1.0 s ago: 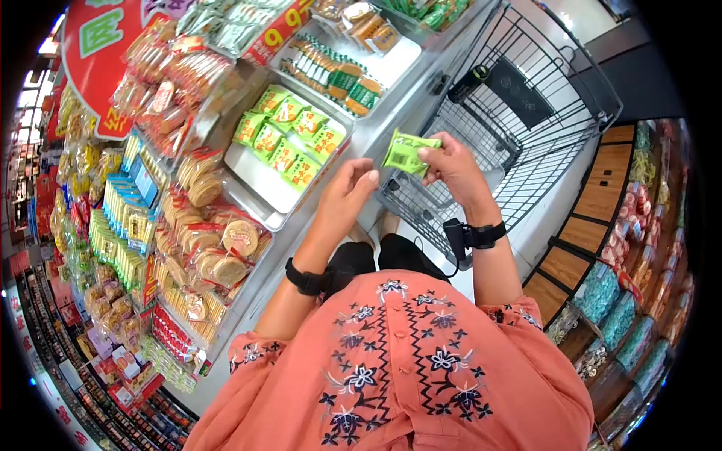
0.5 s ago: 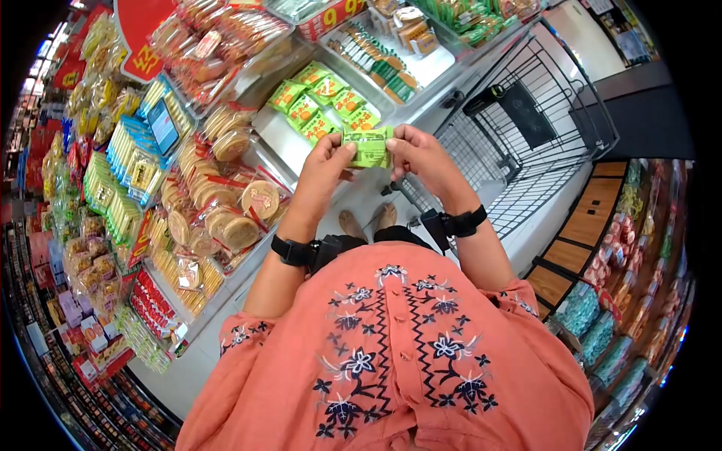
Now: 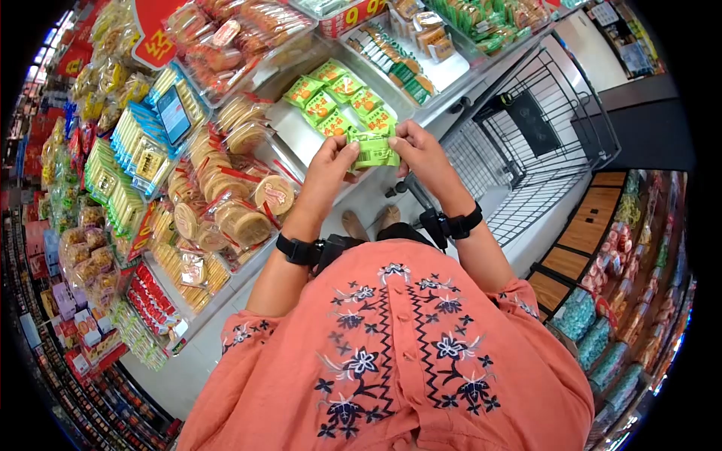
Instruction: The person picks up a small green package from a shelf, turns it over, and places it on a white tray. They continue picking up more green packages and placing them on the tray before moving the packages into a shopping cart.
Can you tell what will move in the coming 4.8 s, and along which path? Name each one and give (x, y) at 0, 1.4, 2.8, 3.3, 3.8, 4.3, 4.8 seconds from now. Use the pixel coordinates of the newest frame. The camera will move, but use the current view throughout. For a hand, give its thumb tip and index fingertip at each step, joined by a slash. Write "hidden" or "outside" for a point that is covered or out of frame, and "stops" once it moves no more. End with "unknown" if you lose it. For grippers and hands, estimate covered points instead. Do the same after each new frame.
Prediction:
small green snack package: (373, 150) (335, 136) (310, 108) (289, 125) (322, 109) stops
left hand: (355, 143)/(357, 144) (311, 134)/(316, 136) (285, 131)/(295, 130) (282, 129)/(290, 129) (274, 144)/(275, 138) (273, 169)/(274, 158) (276, 176)/(278, 165)
right hand: (391, 138)/(393, 141) (352, 130)/(353, 132) (321, 112)/(319, 109) (317, 122)/(320, 114) (332, 106)/(334, 110) (321, 103)/(327, 104) (326, 104)/(335, 98)

